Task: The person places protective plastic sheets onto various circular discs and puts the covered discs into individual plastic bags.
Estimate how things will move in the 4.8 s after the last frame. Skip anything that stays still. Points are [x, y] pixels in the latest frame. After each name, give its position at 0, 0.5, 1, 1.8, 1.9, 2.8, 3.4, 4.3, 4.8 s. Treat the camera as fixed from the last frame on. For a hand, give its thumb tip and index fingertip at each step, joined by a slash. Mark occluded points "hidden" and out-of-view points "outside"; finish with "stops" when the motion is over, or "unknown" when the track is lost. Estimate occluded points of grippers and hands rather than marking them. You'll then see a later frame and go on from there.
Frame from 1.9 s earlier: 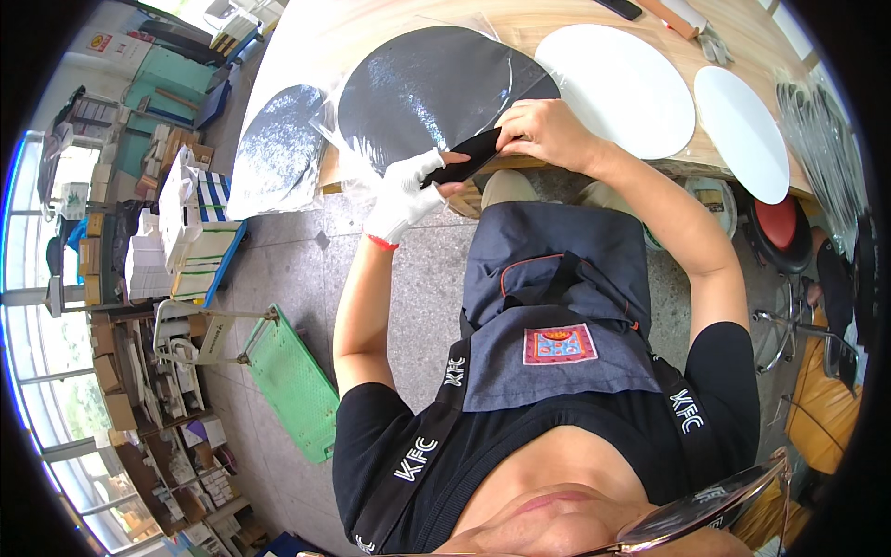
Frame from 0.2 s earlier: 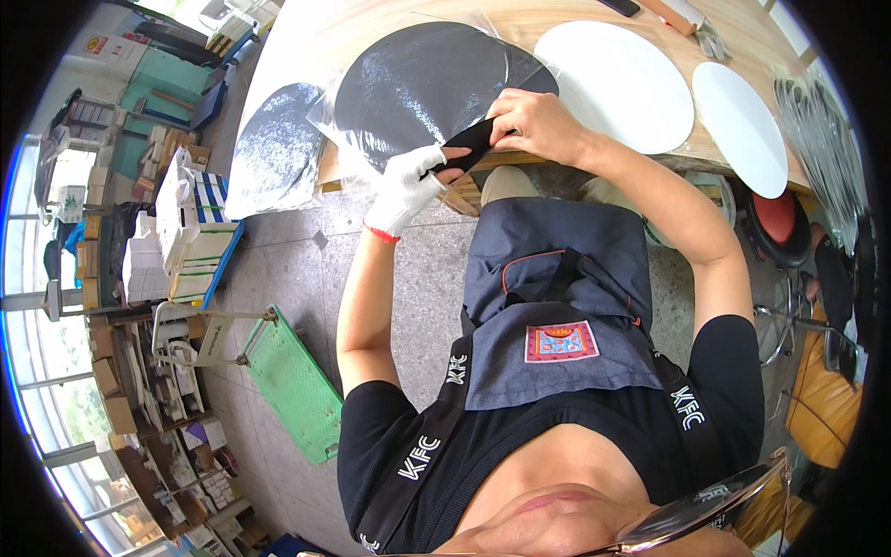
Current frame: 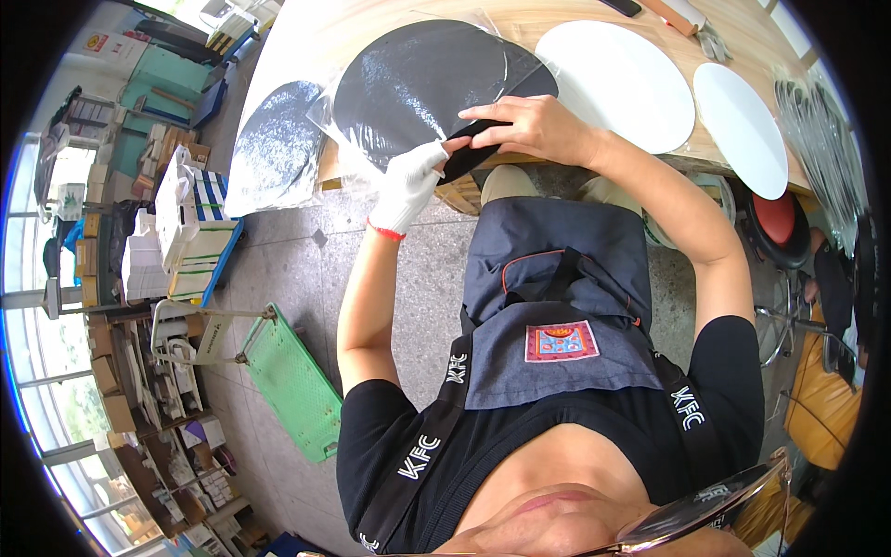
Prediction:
black disc: [454, 95] [452, 95] [451, 94] [450, 94] [449, 95] [447, 94] [446, 92] [611, 149] [655, 49]
left hand: [438, 168]/[461, 144] [452, 170]/[463, 148] [446, 167]/[463, 150] [447, 163]/[465, 148] [447, 162]/[465, 147] [448, 159]/[459, 143] [440, 168]/[463, 143] [442, 73]/[435, 57] [574, 25]/[563, 9]
right hand: [499, 150]/[503, 144] [494, 144]/[497, 139] [494, 142]/[496, 140] [492, 141]/[494, 138] [493, 143]/[493, 139] [488, 140]/[484, 136] [516, 116]/[526, 129] [729, 159]/[712, 122] [724, 93]/[736, 74]

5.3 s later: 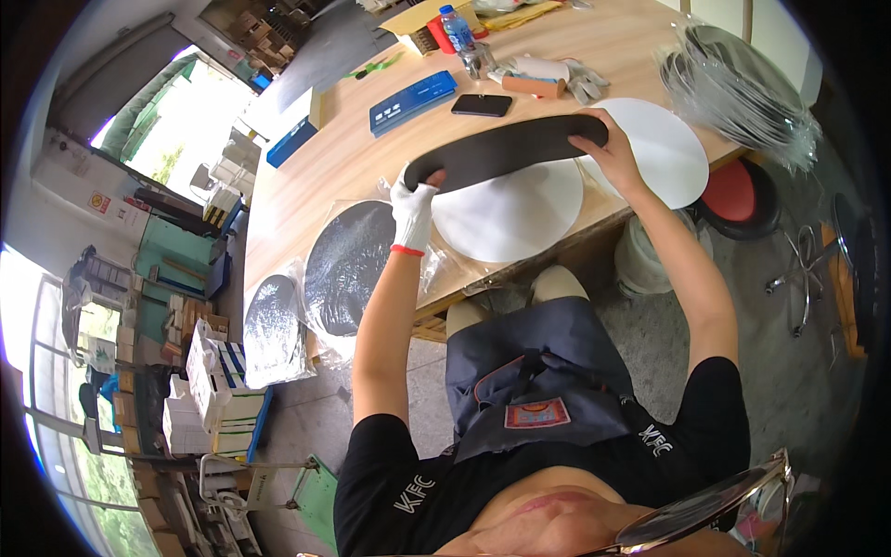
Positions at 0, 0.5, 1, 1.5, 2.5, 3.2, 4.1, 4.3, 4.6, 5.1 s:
black disc: [504, 149] [533, 147] [624, 293] [595, 350] [519, 214] [525, 212] [556, 260] [543, 265] [561, 265] [546, 261]
white disc in clear plastic bag: [508, 209] [508, 209] [513, 203] [516, 211] [473, 168] [469, 167] [480, 192] [481, 186] [488, 188] [476, 196]
left hand: [443, 171]/[432, 158] [462, 175]/[444, 158] [487, 277]/[491, 260] [476, 256]/[476, 252] [472, 304]/[483, 293] [496, 229]/[508, 221] [497, 295]/[499, 281] [496, 291]/[503, 278] [504, 310]/[505, 296] [511, 328]/[516, 322]
right hand: [572, 131]/[576, 115] [623, 155]/[620, 136] [715, 272]/[700, 252] [680, 313]/[665, 296] [535, 266]/[539, 269] [558, 249]/[547, 254] [622, 307]/[617, 276] [604, 318]/[602, 284] [615, 329]/[619, 298] [595, 328]/[599, 309]

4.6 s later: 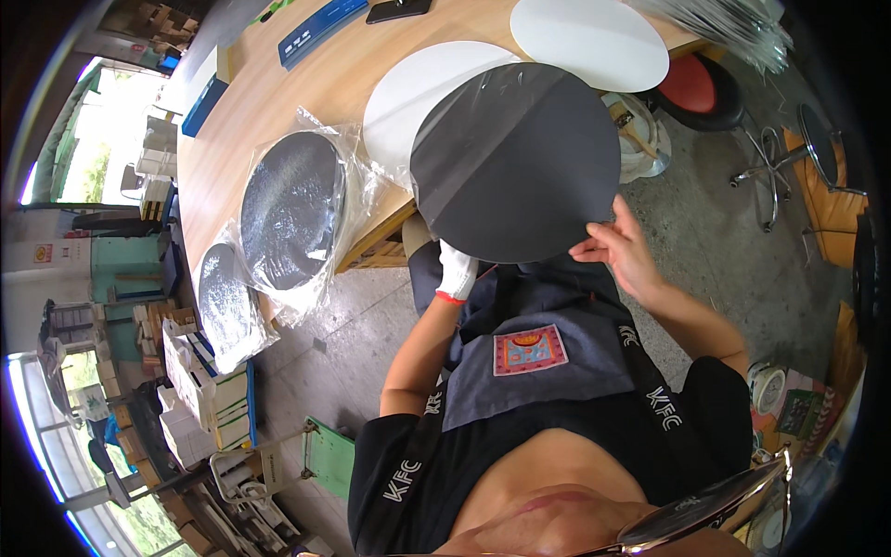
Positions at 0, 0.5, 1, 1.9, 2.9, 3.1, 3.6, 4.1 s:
black disc: [515, 162] [498, 159] [495, 166] [484, 125] [446, 104] [455, 108] [455, 100] [464, 107]
white disc in clear plastic bag: [418, 92] [405, 100] [409, 98] [428, 83] [436, 80] [440, 78] [459, 80] [470, 91]
left hand: [460, 220]/[458, 205] [472, 239]/[476, 231] [464, 245]/[463, 231] [513, 193]/[493, 125] [462, 137]/[451, 113] [459, 141]/[448, 115] [467, 149]/[454, 129] [458, 140]/[443, 121]
right hand: [591, 224]/[589, 190] [568, 226]/[567, 204] [583, 209]/[573, 199] [506, 223]/[520, 189] [491, 123]/[485, 112] [508, 121]/[506, 117] [507, 176]/[498, 157] [511, 190]/[512, 186]

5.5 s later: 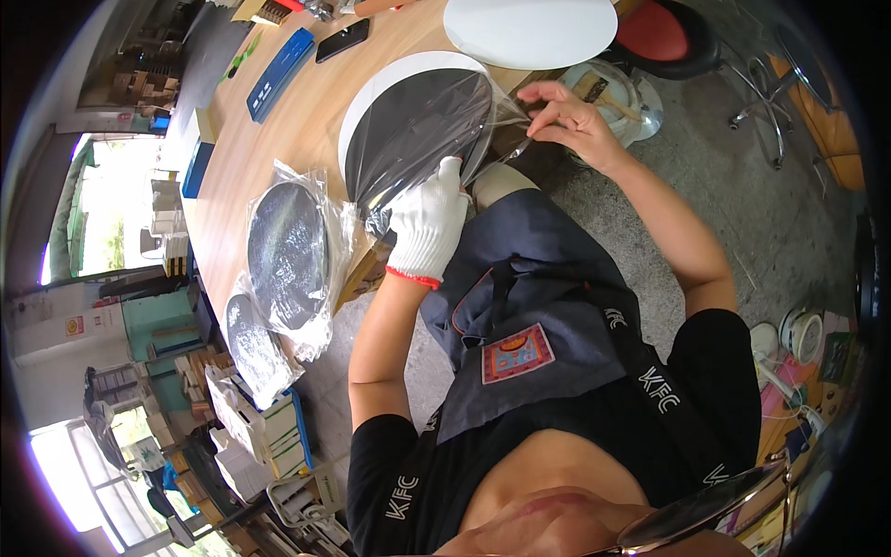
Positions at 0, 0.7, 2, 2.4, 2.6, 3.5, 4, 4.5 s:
black disc: [418, 136] [426, 163] [397, 157] [401, 155] [403, 162] stops
white disc in clear plastic bag: [418, 123] [410, 143] [396, 161] [402, 160] [404, 166] [409, 168] stops
left hand: [455, 189]/[452, 165] [421, 248]/[435, 240] [429, 282]/[428, 246] [415, 250]/[410, 230] [417, 255]/[413, 239] [421, 257]/[420, 245] [419, 255]/[415, 252] [427, 275]/[429, 263]
right hand: [535, 132]/[528, 124] [486, 228]/[456, 222] [486, 219]/[463, 207] [488, 225]/[474, 228] [472, 241]/[454, 220] [465, 261]/[464, 258] [445, 271]/[439, 261] [505, 225]/[458, 200]

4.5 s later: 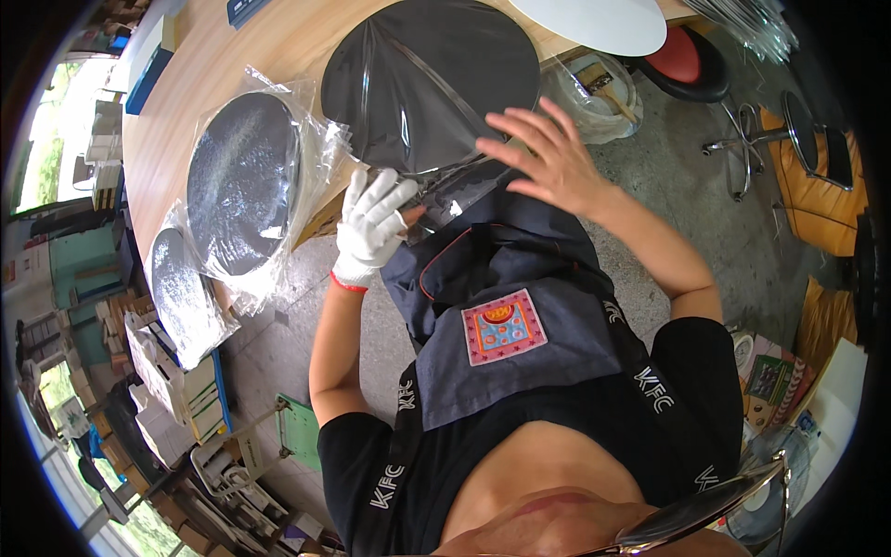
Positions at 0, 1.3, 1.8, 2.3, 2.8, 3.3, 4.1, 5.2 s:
black disc: [432, 85] [432, 85] [483, 60] outside hidden hidden hidden hidden
white disc in clear plastic bag: [432, 89] [432, 89] [482, 67] outside hidden hidden hidden hidden
black disc in clear plastic bag: [244, 182] [244, 182] [244, 182] [244, 182] [244, 182] [235, 195] outside [456, 22]
white disc: [589, 17] [589, 17] [589, 17] [589, 17] [589, 17] [589, 17] [589, 17] [658, 65]
left hand: [406, 223]/[414, 210] [357, 224]/[363, 208] [396, 202]/[436, 186] [468, 183]/[481, 183] [443, 204]/[436, 190] [327, 289]/[310, 290] [447, 60]/[412, 25] [442, 96]/[437, 93]
right hand: [510, 186]/[481, 146] [587, 93]/[591, 94] [544, 86]/[530, 83] outside outside [303, 241]/[265, 241] [547, 5]/[529, 1] [717, 127]/[716, 119]

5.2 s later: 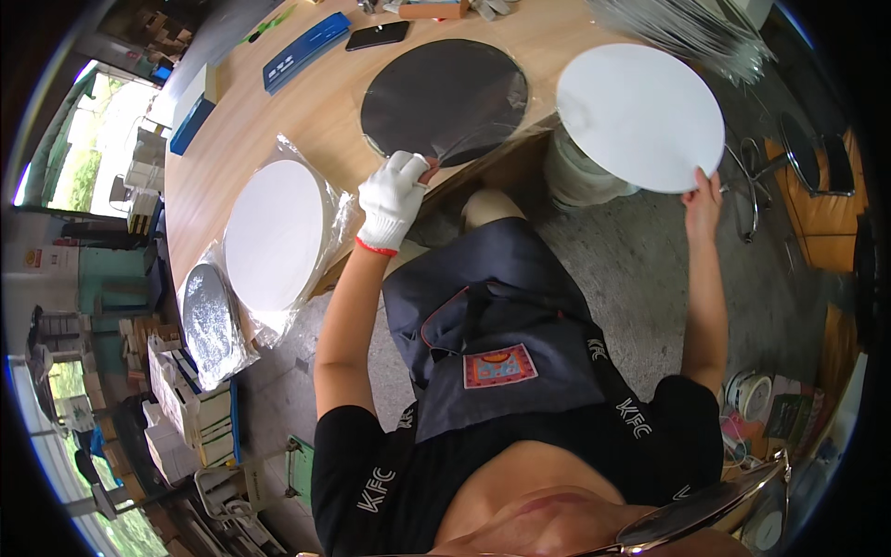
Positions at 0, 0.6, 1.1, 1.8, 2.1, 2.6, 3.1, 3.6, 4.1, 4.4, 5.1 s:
black disc in clear plastic bag: [444, 103] [451, 102] [436, 89] [444, 115] [438, 118] [441, 122] [384, 48] [441, 123] [440, 130] stops
white disc: [640, 117] [542, 227] [512, 174] [457, 124] [438, 118] [441, 122] [388, 51] hidden hidden hidden hidden
left hand: [434, 169]/[430, 167] [449, 170]/[442, 166] [457, 189]/[455, 185] [472, 206]/[478, 198] [484, 226]/[486, 208] [440, 199]/[452, 184] [492, 206]/[486, 161] [417, 246]/[404, 224] [408, 219]/[403, 229] [409, 219]/[409, 237] [398, 230]/[407, 223]
right hand: [699, 167]/[698, 160] [640, 223]/[626, 209] [577, 233]/[576, 217] [492, 187]/[479, 206] [476, 176]/[480, 199] [499, 151]/[493, 150] [510, 114]/[478, 87] [535, 183]/[512, 147] [538, 130]/[549, 134] [537, 129]/[548, 118] [536, 140]/[532, 114]

